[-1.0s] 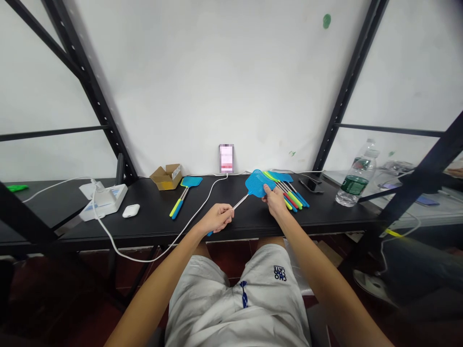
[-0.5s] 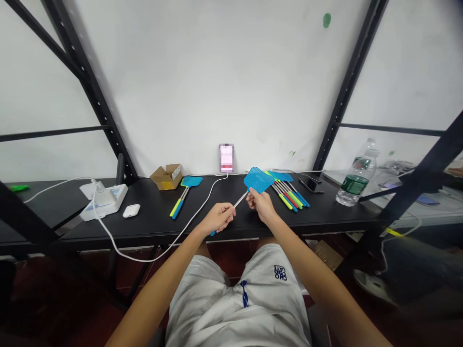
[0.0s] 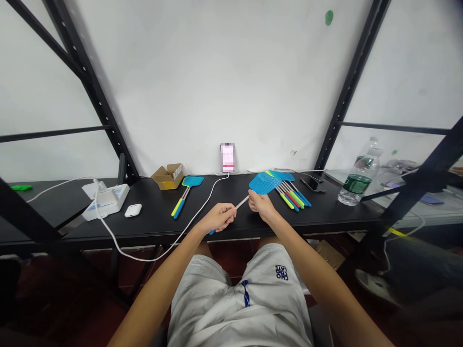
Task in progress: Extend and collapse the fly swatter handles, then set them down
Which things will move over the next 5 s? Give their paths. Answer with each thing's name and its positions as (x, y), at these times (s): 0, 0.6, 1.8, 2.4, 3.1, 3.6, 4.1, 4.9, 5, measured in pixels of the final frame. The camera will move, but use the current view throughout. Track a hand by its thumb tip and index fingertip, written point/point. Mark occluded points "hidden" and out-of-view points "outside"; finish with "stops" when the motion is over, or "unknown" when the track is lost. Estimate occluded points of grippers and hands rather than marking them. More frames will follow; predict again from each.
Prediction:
blue fly swatter: (248, 197) (261, 193) (251, 196) (208, 176) (189, 189) stops
yellow-green fly swatter: (279, 193) (279, 193) (279, 193) (279, 193) (279, 193) (271, 186) (263, 189) stops
left hand: (239, 210)/(235, 217) (238, 214)/(236, 219) (237, 213)/(236, 218) (202, 192)/(202, 198) (183, 199)/(182, 199) (184, 199)/(181, 200) (187, 201)/(177, 200) stops
right hand: (247, 190)/(256, 200) (267, 181)/(276, 191) (256, 187)/(260, 195) (270, 188)/(271, 189) (276, 195)/(281, 192) (279, 196)/(280, 194) (272, 200)/(273, 199) (269, 198)/(272, 199) (269, 197)/(273, 198)

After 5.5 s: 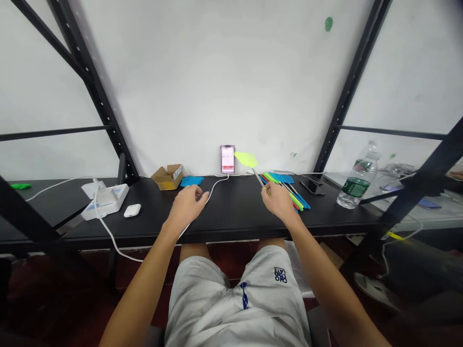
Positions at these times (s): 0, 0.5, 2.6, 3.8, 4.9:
yellow-green fly swatter: (255, 174) (222, 180) (276, 189) (258, 194) (244, 201)
yellow-green handle grip: hidden (240, 229) (224, 204) (210, 209) (210, 209)
left hand: (208, 193)/(203, 196) (232, 202)/(227, 210) (227, 204)/(226, 208) (239, 212)/(237, 215) (237, 210)/(236, 216)
right hand: (264, 190)/(264, 192) (230, 210)/(232, 211) (268, 185)/(270, 194) (247, 195)/(248, 206) (245, 195)/(245, 205)

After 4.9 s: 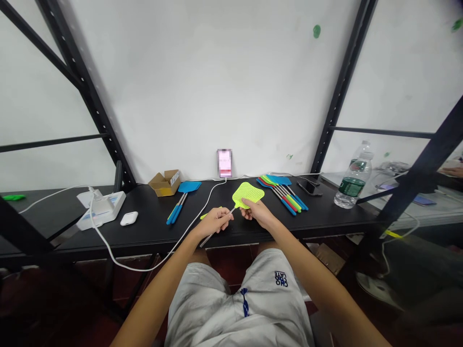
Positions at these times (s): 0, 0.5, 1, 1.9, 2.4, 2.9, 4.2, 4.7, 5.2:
yellow-green fly swatter: (236, 207) (232, 209) (231, 208) (233, 206) (232, 206) (233, 205) (232, 203) (250, 189) (242, 203)
left hand: (233, 214)/(233, 221) (232, 213)/(229, 221) (232, 211)/(228, 219) (232, 211)/(229, 218) (232, 209)/(231, 216) (233, 209)/(232, 217) (231, 206)/(230, 215) (230, 207)/(230, 215) (228, 206)/(227, 212)
right hand: (241, 199)/(241, 209) (237, 201)/(237, 212) (238, 198)/(239, 209) (242, 194)/(244, 205) (244, 192)/(244, 202) (243, 192)/(243, 204) (244, 193)/(242, 206) (255, 186)/(253, 199) (248, 200)/(252, 204)

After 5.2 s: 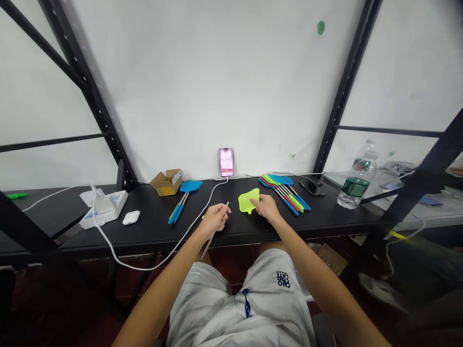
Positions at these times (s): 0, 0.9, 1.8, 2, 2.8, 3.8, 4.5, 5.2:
yellow-green fly swatter: (245, 203) (238, 201) (236, 204) (236, 204) (236, 207) (262, 196) (267, 194) (261, 195)
yellow-green handle grip: (206, 216) (206, 216) (206, 216) (206, 216) (206, 216) (206, 216) (219, 209) (224, 209)
left hand: (230, 206)/(230, 212) (235, 212)/(236, 213) (234, 211)/(235, 215) (235, 212)/(236, 217) (235, 212)/(236, 219) (234, 212)/(233, 213) (216, 211)/(221, 209) (223, 211)/(227, 210)
right hand: (250, 200)/(254, 204) (245, 200)/(244, 201) (244, 201)/(242, 202) (245, 200)/(242, 205) (242, 203)/(240, 211) (263, 190)/(267, 197) stops

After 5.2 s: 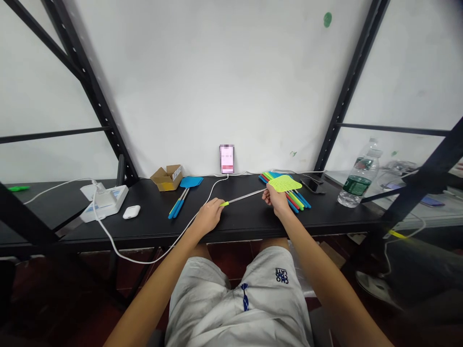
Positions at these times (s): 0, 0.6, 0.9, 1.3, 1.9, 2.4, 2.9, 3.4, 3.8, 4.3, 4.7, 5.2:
left hand: (222, 206)/(227, 206) (227, 208)/(229, 211) (228, 208)/(231, 209) (227, 208)/(229, 211) stops
right hand: (265, 183)/(266, 192) (259, 185)/(258, 196) (260, 184)/(258, 196) (255, 187)/(253, 200) (254, 188)/(255, 198) (260, 185)/(267, 193) (272, 181)/(279, 190) (274, 181)/(280, 190) (274, 180)/(279, 190) (284, 178)/(283, 186) (279, 179)/(282, 186) (279, 180)/(282, 188)

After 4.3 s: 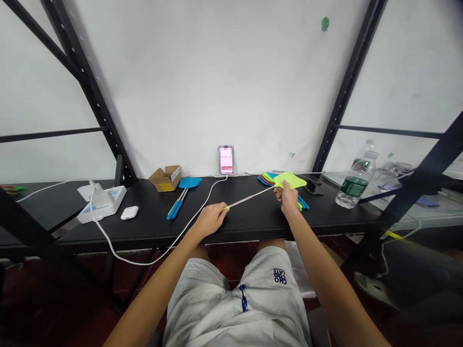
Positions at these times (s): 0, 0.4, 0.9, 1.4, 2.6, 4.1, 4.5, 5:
yellow-green fly swatter: (265, 191) (266, 189) (266, 190) (251, 194) (241, 184) (190, 182) (178, 189) (180, 193)
left hand: (228, 209)/(227, 214) (228, 210)/(227, 215) (227, 209)/(226, 214) (226, 209)/(226, 213) (229, 206)/(227, 213) (187, 195)/(184, 203) (176, 198)/(172, 204) (176, 200)/(171, 204)
right hand: (282, 179)/(282, 187) (278, 180)/(281, 187) (277, 180)/(281, 189) (250, 191)/(250, 199) (238, 193)/(237, 200) (250, 194)/(253, 199) (273, 197)/(278, 196) (279, 201)/(282, 198)

